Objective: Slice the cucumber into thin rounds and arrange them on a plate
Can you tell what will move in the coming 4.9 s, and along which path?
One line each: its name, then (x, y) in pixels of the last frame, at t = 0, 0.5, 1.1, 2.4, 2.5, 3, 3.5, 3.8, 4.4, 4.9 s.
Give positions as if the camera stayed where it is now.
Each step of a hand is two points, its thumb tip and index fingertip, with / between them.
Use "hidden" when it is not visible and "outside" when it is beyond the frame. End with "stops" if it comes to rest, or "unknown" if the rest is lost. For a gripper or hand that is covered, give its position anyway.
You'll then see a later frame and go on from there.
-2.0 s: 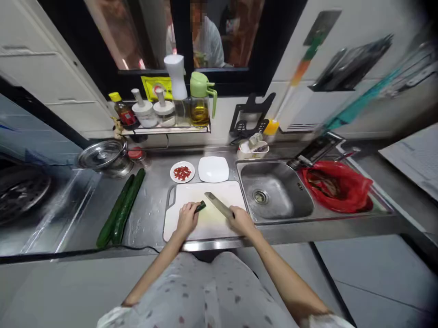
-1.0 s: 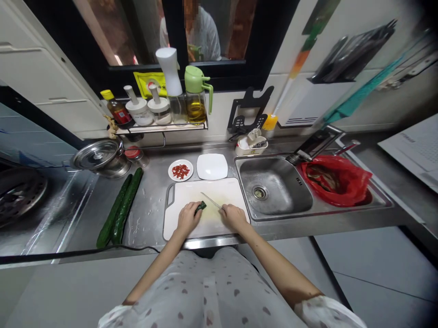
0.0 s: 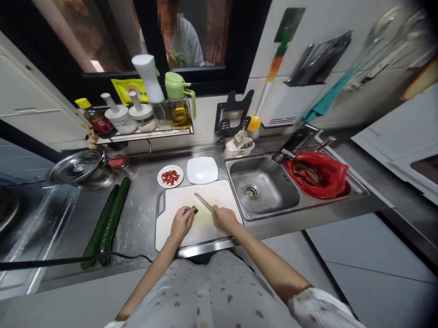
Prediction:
kitchen knife with black handle: (207, 205) (199, 208) (197, 208) (200, 211) (199, 210) (198, 210) (199, 211) (198, 210) (196, 207) (195, 206)
right hand: (215, 212)/(215, 211) (206, 214)/(206, 212) (206, 215)/(205, 213) (210, 219)/(208, 218) (209, 218)/(207, 217) (206, 217)/(205, 215) (209, 219)/(207, 217) (206, 217)/(205, 216) (204, 215)/(202, 213) (203, 214)/(201, 211)

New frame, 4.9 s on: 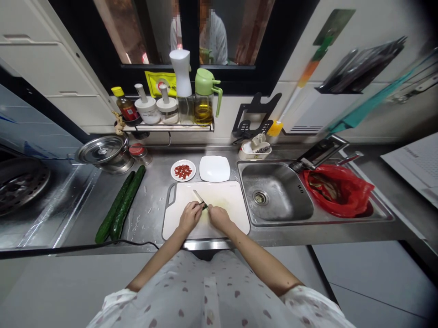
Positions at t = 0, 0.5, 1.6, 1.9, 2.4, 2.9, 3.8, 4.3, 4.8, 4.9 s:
kitchen knife with black handle: (205, 203) (204, 203) (205, 204) (204, 202) (207, 207) (210, 209) (219, 209) stops
thin round cucumber slice: hidden hidden hidden hidden hidden hidden (209, 204) (207, 204) (181, 191) (178, 190)
left hand: (202, 209)/(206, 205) (201, 209)/(205, 206) (201, 209)/(205, 205) (201, 209)/(205, 206) (202, 209)/(206, 205) (201, 209)/(205, 205) (206, 202)/(206, 197) (208, 204)/(208, 201) (182, 191)/(181, 191) (177, 189)/(176, 190)
right hand: (212, 212)/(210, 209) (212, 211)/(209, 208) (213, 213)/(210, 210) (211, 210)/(208, 207) (217, 217)/(213, 214) (217, 217)/(217, 216) (223, 212)/(219, 203) (221, 211)/(217, 204) (229, 217)/(225, 207) (231, 217)/(228, 207)

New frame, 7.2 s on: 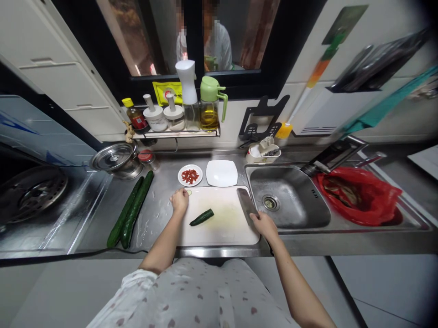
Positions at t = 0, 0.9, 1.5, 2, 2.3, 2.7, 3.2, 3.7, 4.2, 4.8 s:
kitchen knife with black handle: (248, 207) (230, 205) (216, 212) (216, 212) (215, 212) (217, 217) (218, 218) (215, 214) (217, 218) (214, 213)
left hand: (185, 193)/(187, 193) (205, 212)/(207, 210) (207, 216)/(212, 210) stops
right hand: (251, 213)/(253, 217) (234, 212)/(236, 214) (222, 220)/(223, 220) (222, 221)/(222, 221) (222, 222)/(222, 222) (225, 227)/(224, 227) (226, 229)/(225, 228) (222, 222)/(221, 222) (225, 227)/(224, 227) (220, 221)/(219, 221)

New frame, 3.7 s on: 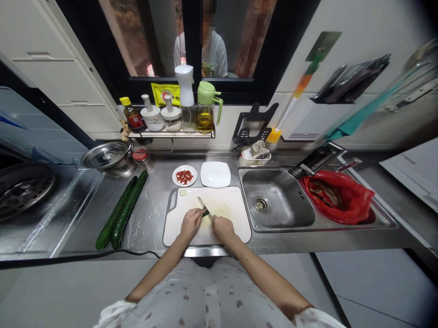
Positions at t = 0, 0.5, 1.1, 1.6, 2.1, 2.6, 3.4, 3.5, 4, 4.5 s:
right hand: (215, 221)/(214, 221) (218, 226)/(217, 226) (214, 220)/(212, 220) (219, 228)/(218, 228) (216, 225)/(215, 225) (214, 220)/(211, 220) (218, 228)/(216, 228) (218, 229)/(217, 229) (211, 217)/(210, 216) (211, 216)/(209, 215)

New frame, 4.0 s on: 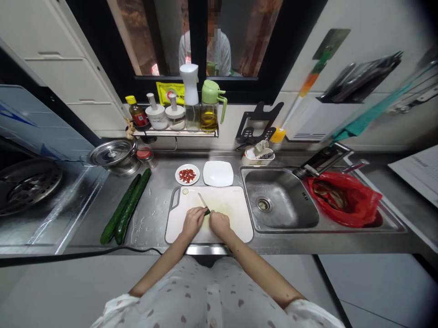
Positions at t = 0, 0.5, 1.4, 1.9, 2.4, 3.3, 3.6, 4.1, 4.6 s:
kitchen knife with black handle: (207, 208) (206, 206) (211, 214) (207, 206) (212, 214) (217, 212) (218, 214) (218, 216) (224, 212)
short cucumber piece: (203, 213) (202, 213) (203, 213) (203, 212) (202, 213) (195, 216) stops
thin round cucumber slice: hidden hidden hidden hidden hidden (209, 207) (206, 208) (205, 210) (186, 194)
left hand: (203, 214)/(208, 209) (203, 213)/(208, 209) (204, 213)/(208, 209) (204, 212)/(207, 209) (203, 212)/(207, 209) (188, 198)/(189, 194) (202, 206)/(202, 200) (205, 207)/(205, 207) (184, 193)/(184, 191)
right hand: (214, 216)/(212, 215) (213, 215)/(211, 214) (217, 222)/(217, 223) (212, 214)/(213, 214) (218, 222)/(218, 222) (228, 220)/(225, 210) (228, 218)/(223, 208) (228, 219)/(223, 210) (238, 219)/(233, 209)

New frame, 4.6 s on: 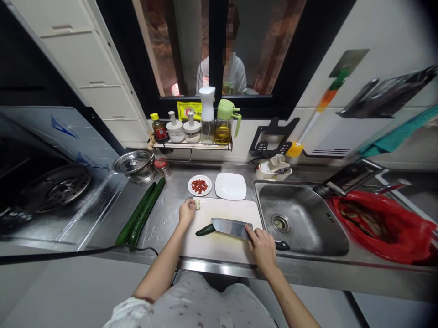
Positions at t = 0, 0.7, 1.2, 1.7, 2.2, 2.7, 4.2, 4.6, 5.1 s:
kitchen knife with black handle: (235, 229) (235, 229) (236, 229) (243, 217) (228, 221) (223, 225) (224, 233) (222, 229) (224, 235)
short cucumber piece: (205, 230) (205, 230) (205, 230) (205, 230) (212, 228) stops
left hand: (195, 205)/(195, 203) (196, 202)/(197, 200) (198, 204)/(199, 202) (200, 213)/(201, 210) (213, 227)/(216, 223) (216, 228)/(219, 225) stops
right hand: (251, 238)/(246, 226) (251, 239)/(245, 227) (251, 239)/(245, 228) (250, 227)/(248, 225) (233, 232)/(235, 231) (230, 236)/(229, 236) (232, 246)/(230, 245) (229, 240)/(228, 240) (233, 247)/(231, 247)

